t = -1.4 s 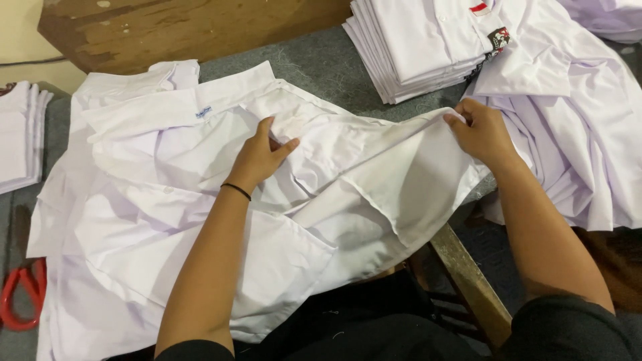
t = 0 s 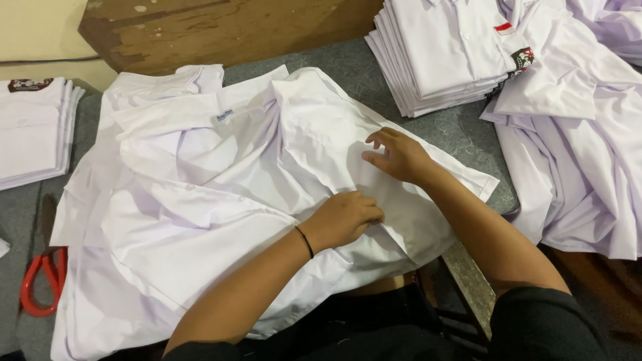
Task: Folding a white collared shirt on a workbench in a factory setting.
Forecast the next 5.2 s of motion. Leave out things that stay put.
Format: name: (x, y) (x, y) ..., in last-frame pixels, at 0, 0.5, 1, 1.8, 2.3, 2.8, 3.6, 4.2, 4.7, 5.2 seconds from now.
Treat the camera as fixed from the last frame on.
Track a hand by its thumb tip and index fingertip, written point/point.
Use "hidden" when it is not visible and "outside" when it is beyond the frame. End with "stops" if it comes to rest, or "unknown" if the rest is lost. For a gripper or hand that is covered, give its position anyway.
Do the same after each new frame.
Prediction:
white collared shirt with blue neck label: (281, 201) (280, 200) (279, 199) (277, 197) (276, 195) (277, 195) (265, 186) (265, 183) (266, 177) (268, 189)
left hand: (370, 223)/(373, 225) (380, 222)/(376, 204) (363, 196)/(352, 175) (353, 189)/(344, 165) (353, 190)/(356, 174) (352, 189)/(358, 174) (321, 153)/(321, 136) (323, 160)/(321, 136) (324, 147)/(330, 139) unknown
right hand: (369, 158)/(370, 145) (377, 151)/(379, 148) (363, 160)/(366, 156) (405, 141)/(404, 136) (362, 161)/(365, 158) (417, 128)/(420, 127) (327, 133)/(327, 124) (327, 124)/(326, 122) (327, 131)/(327, 120) (324, 133)/(323, 124)

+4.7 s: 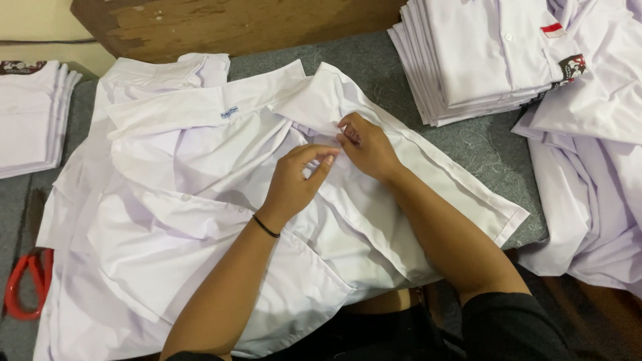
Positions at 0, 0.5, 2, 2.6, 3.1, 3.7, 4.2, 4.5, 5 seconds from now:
white collared shirt with blue neck label: (269, 191) (271, 200) (269, 197) (280, 202) (303, 209) (354, 199) (348, 197) (340, 207) (339, 233)
right hand: (340, 140)/(341, 128) (336, 142)/(337, 132) (337, 140)/(336, 130) (385, 123)/(401, 108) (435, 105)/(438, 106) (473, 103)/(484, 75) (354, 241)/(366, 221) (354, 254)/(363, 248) outside

